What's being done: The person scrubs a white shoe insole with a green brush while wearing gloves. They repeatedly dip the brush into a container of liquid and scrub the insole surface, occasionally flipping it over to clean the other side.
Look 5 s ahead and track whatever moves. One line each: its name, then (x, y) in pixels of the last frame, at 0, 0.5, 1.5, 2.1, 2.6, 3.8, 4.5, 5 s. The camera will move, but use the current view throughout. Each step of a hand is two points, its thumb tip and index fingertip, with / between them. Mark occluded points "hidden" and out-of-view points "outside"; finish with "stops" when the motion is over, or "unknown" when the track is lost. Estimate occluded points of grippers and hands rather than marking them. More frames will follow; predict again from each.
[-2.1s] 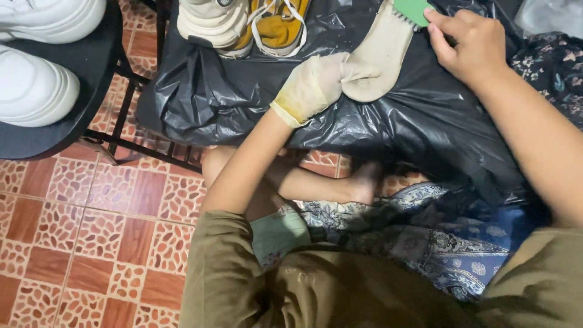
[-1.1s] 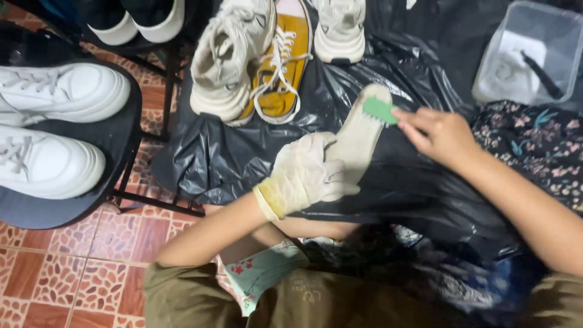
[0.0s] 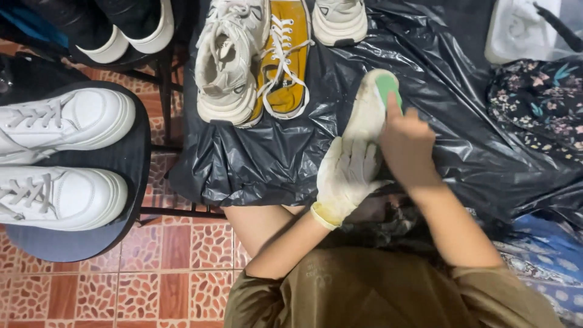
white shoe insole: (365, 126) (362, 126) (368, 136) (362, 139) (363, 132) (365, 127) (371, 130) (377, 131)
green scrub brush: (391, 102) (390, 109) (381, 156) (384, 113) (388, 92) (361, 98) (363, 92) (388, 60)
left hand: (351, 156)/(355, 146) (385, 186)/(370, 147) (380, 189)/(370, 149) (378, 182)/(366, 146) (385, 181)/(366, 144) (398, 179)/(375, 136) (394, 169)/(377, 133) (396, 171)/(371, 133)
right hand: (393, 129)/(390, 106) (392, 127)/(388, 101) (382, 182)/(378, 151) (382, 120)/(380, 101) (393, 101)/(382, 89) (348, 97)/(367, 87) (356, 85)/(361, 85) (371, 66)/(379, 66)

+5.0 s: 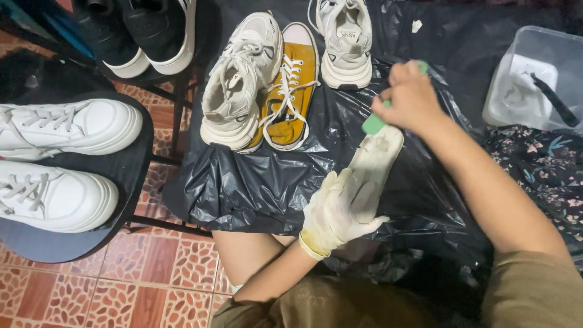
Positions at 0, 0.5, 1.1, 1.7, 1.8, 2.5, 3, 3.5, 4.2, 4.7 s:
white shoe insole: (371, 175) (369, 170) (370, 173) (366, 176) (370, 174) (369, 177) (359, 177) (343, 151) (354, 152) (358, 144)
green scrub brush: (390, 103) (379, 108) (395, 98) (361, 137) (386, 106) (377, 112) (446, 71) (435, 70) (381, 105) (406, 92)
left hand: (385, 217)/(364, 177) (388, 215)/(367, 175) (383, 214)/(372, 179) (385, 215)/(367, 178) (387, 215)/(367, 176) (378, 216)/(367, 181) (375, 220)/(361, 183) (336, 149)/(341, 144) (362, 170)/(342, 136) (363, 172)/(340, 137)
right hand: (373, 107)/(381, 107) (360, 110)/(376, 112) (377, 100)/(386, 103) (355, 130)/(366, 133) (370, 110)/(382, 114) (370, 111)/(377, 114) (437, 61)/(438, 68) (431, 57)/(436, 67) (371, 101)/(378, 108) (391, 86)/(401, 96)

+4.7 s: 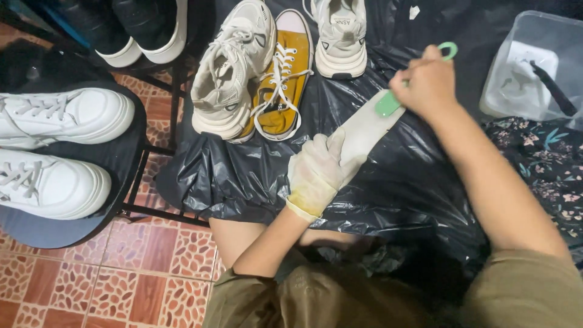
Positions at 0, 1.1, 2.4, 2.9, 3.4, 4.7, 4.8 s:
white shoe insole: (358, 137) (353, 147) (381, 154) (380, 154) (381, 152) (376, 148) (376, 144)
green scrub brush: (410, 84) (376, 115) (397, 110) (406, 104) (420, 99) (440, 72) (439, 71)
left hand: (364, 165)/(340, 130) (361, 156)/(338, 138) (371, 166)/(381, 138) (394, 180)/(386, 138) (394, 181)/(374, 136) (387, 172)/(381, 149) (395, 170)/(376, 145)
right hand: (394, 78)/(405, 88) (367, 100)/(374, 104) (388, 102)/(393, 109) (394, 103)/(398, 108) (410, 92)/(412, 101) (430, 56)/(434, 70) (430, 42)/(434, 72)

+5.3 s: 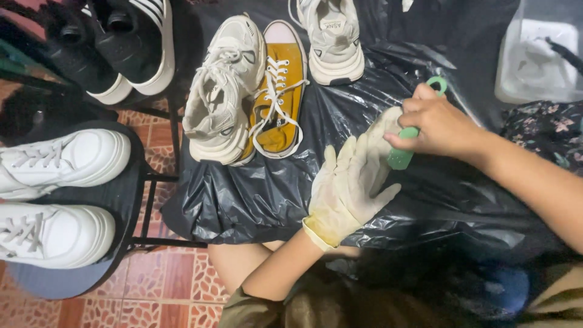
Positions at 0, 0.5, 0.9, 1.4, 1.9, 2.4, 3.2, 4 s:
white shoe insole: (373, 157) (381, 148) (376, 150) (365, 158) (366, 156) (363, 157) (362, 161) (363, 162)
green scrub brush: (413, 130) (413, 84) (415, 71) (375, 141) (415, 64) (371, 137) (393, 99) (426, 55)
left hand: (397, 187)/(372, 137) (401, 183)/(372, 136) (399, 185)/(368, 137) (397, 188)/(349, 133) (398, 192)/(348, 136) (398, 188)/(338, 137) (392, 180)/(350, 136) (391, 188)/(369, 136)
right hand: (396, 133)/(414, 128) (397, 87)/(401, 89) (398, 72)/(405, 76) (364, 117)/(381, 122) (391, 62)/(410, 71) (356, 114)/(377, 120) (380, 96)/(394, 101) (409, 51)/(419, 56)

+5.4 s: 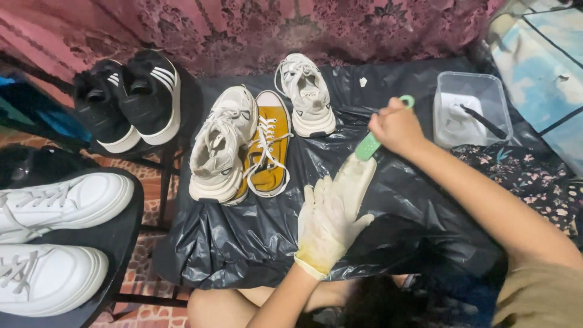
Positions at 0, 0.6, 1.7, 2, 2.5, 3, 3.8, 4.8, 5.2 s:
green scrub brush: (382, 130) (394, 121) (402, 113) (378, 146) (390, 127) (399, 112) (403, 122) (354, 151) (389, 104)
left hand: (382, 217)/(339, 179) (376, 215)/(337, 177) (371, 215)/(339, 177) (368, 215)/(348, 178) (373, 217)/(333, 181) (374, 218)/(334, 180) (370, 217)/(340, 178) (380, 219)/(335, 178) (372, 212)/(333, 174)
right hand: (370, 124)/(381, 134) (377, 118)/(391, 126) (388, 110)/(397, 114) (371, 133)/(378, 137) (378, 118)/(390, 128) (385, 101)/(396, 114) (395, 112)/(400, 118) (352, 126)/(362, 133) (386, 88)/(394, 108)

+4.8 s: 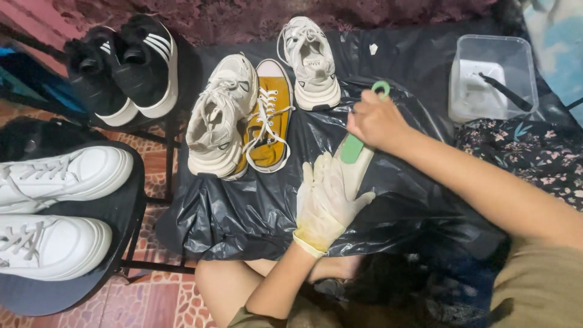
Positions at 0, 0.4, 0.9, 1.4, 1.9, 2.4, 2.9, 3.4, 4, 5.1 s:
white shoe insole: (345, 173) (343, 172) (338, 190) stops
green scrub brush: (362, 128) (401, 76) (405, 113) (404, 113) (408, 112) (399, 120) (400, 121) (395, 121) (399, 122) (411, 107)
left hand: (385, 199)/(339, 156) (376, 191)/(338, 152) (380, 160)/(373, 138) (373, 100)/(374, 96) (382, 119)/(372, 101) (380, 117)/(379, 113) (389, 127)/(384, 119) (381, 120)/(383, 119) (373, 114)/(373, 109) (268, 195)/(260, 197)
right hand: (360, 101)/(371, 108) (398, 58)/(407, 80) (384, 97)/(401, 125) (388, 100)/(401, 125) (392, 98)/(406, 124) (385, 105)/(395, 129) (384, 108)/(393, 128) (382, 111)/(395, 136) (381, 111)/(400, 131) (400, 99)/(407, 110)

